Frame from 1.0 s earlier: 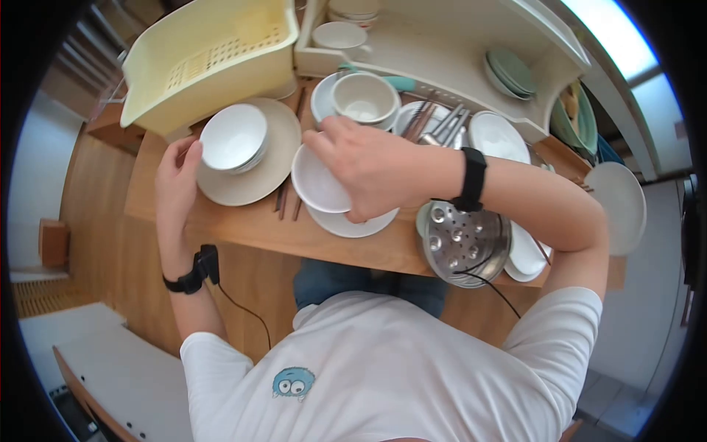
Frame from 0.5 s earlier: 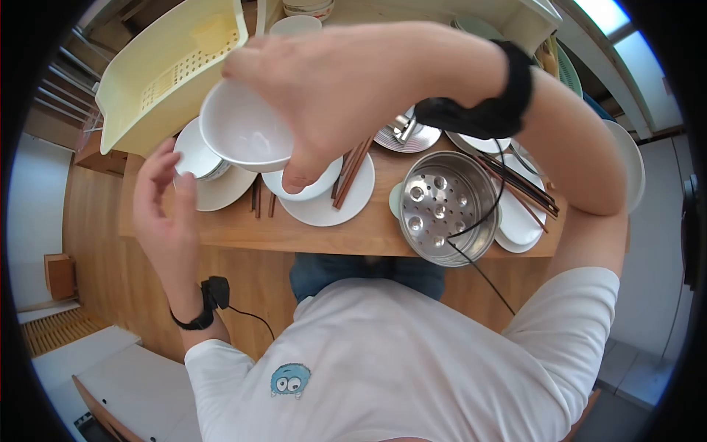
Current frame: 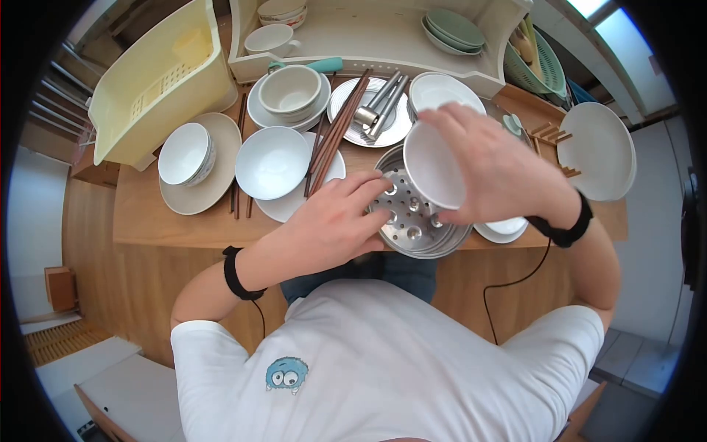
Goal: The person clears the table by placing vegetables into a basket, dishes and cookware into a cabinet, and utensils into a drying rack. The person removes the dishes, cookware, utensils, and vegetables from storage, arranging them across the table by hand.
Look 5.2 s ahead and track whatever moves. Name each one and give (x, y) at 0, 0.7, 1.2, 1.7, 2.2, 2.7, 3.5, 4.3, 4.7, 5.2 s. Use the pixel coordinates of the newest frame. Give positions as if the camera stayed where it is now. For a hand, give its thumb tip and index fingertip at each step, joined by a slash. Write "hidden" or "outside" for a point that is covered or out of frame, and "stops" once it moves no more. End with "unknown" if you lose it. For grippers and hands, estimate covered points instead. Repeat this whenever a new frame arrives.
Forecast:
white bowl: (435, 164) (397, 187) (407, 187) stops
pair of potatoes: (521, 46) (521, 46) (482, 61) (428, 85) (364, 122) (398, 110) stops
bunch of celery stalks: (530, 39) (530, 39) (530, 39) (530, 39) (530, 39) (527, 10) (547, 10) (319, 120) stops
corn cob in husk: hidden hidden hidden hidden (537, 45) (551, 37) (569, 28) (371, 134) stops
left hand: (377, 243)/(384, 217) (343, 212)/(363, 186) (309, 190)/(333, 169) (256, 185)/(267, 170) (289, 176)/(305, 167) (290, 154)/(303, 144) (282, 152)/(293, 143) (242, 177)/(246, 171) (268, 174)/(271, 167) (298, 161)/(302, 156)
right hand: (451, 206)/(427, 119) (408, 222)/(406, 147) (519, 52)/(526, 47) (465, 55)/(460, 43) (404, 87)/(403, 72) (513, 40)/(536, 30) unknown

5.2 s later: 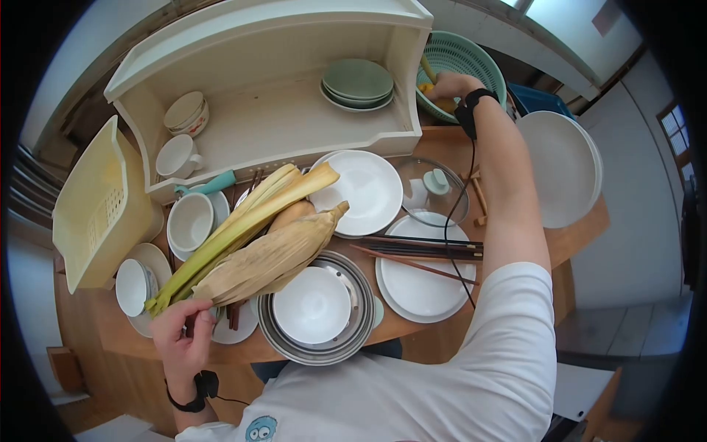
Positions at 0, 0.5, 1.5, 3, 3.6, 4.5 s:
yellow lemon: (444, 104) (443, 100) (460, 82) hidden (236, 179) (236, 179)
single celery stalk: (428, 70) (429, 71) (453, 44) (168, 235) (190, 223) (190, 223)
left hand: (201, 311)/(203, 306) (201, 314)/(203, 307) (197, 311)/(199, 304) (144, 354)/(142, 346) (112, 193)/(109, 181) (153, 213)/(151, 200)
right hand: (427, 100)/(436, 96) (430, 98)/(430, 95) (465, 80)/(446, 73) (204, 226)/(190, 203) (437, 325)/(401, 304) (438, 392)/(435, 374)

